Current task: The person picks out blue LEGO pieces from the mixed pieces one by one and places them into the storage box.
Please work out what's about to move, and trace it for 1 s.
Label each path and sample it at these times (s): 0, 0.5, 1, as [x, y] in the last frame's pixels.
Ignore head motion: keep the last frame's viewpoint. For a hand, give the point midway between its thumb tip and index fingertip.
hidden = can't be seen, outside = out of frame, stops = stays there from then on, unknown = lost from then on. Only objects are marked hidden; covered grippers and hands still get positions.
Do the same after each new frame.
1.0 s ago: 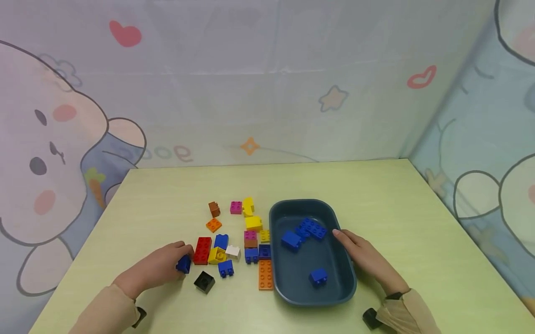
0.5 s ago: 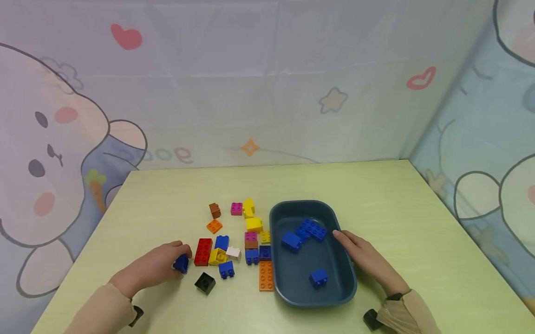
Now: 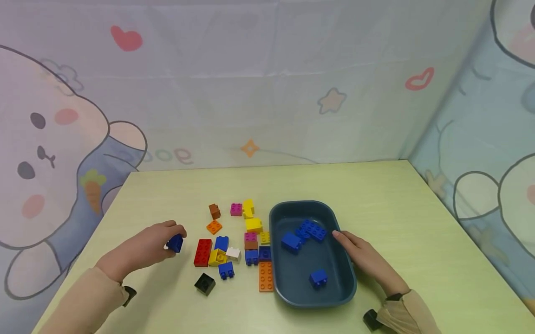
small blue LEGO brick: [175, 244] [212, 221] [288, 211]
left hand: [196, 243] [228, 223] [296, 211]

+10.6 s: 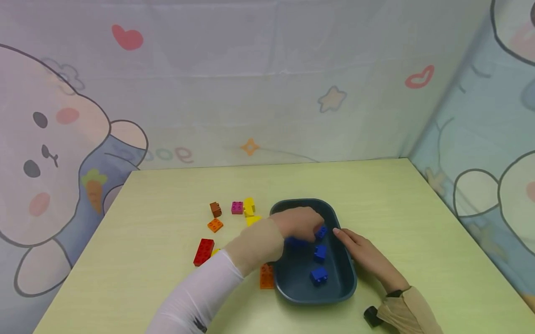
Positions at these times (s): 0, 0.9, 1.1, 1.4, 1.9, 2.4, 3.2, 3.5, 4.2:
left hand: [318, 230] [324, 240] [323, 242] [323, 239] [303, 219] [259, 232] [240, 260] [240, 261] [237, 253]
right hand: [337, 225] [337, 224] [337, 224] [336, 225] [333, 212] [327, 205] stops

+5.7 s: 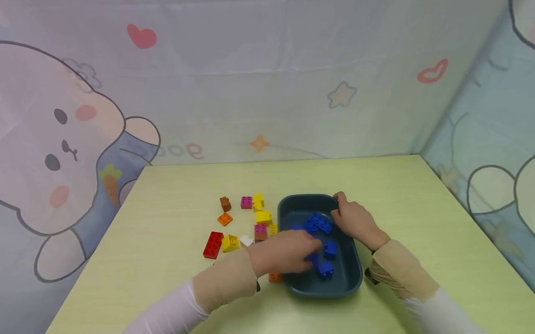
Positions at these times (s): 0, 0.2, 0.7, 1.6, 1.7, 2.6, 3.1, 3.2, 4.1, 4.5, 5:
small blue LEGO brick: [313, 260] [313, 262] [305, 270] stops
small blue LEGO brick: [261, 247] [261, 247] [261, 247] [261, 247] [261, 247] [261, 247] [262, 247] [263, 247] [259, 254] [260, 251] [264, 231]
left hand: [317, 252] [319, 255] [310, 263] [311, 251] [309, 245] [281, 234] [275, 243] [276, 242] [270, 245] [271, 242] [275, 227]

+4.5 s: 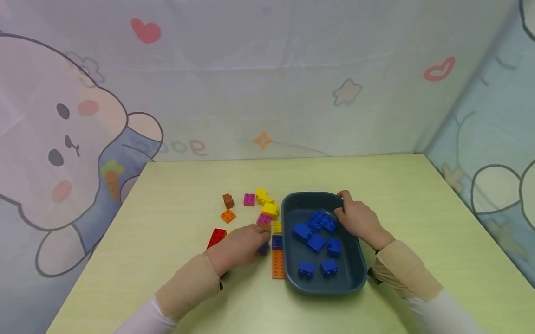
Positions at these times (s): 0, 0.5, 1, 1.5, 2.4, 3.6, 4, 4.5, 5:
small blue LEGO brick: [263, 249] [268, 229] [285, 222] [308, 241] [306, 252] stops
left hand: [274, 239] [278, 225] [294, 222] [313, 239] [313, 247] [303, 226] [288, 224] [278, 231] [288, 237]

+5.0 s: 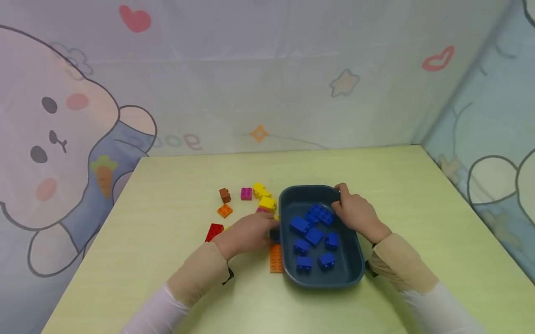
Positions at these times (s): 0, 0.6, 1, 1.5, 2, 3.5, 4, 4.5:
dark translucent blue LEGO brick: [275, 236] [276, 237] [275, 239] [267, 244] [277, 193] [308, 198] [306, 203] hidden
left hand: [285, 231] [287, 231] [287, 233] [278, 240] [287, 196] [314, 198] stops

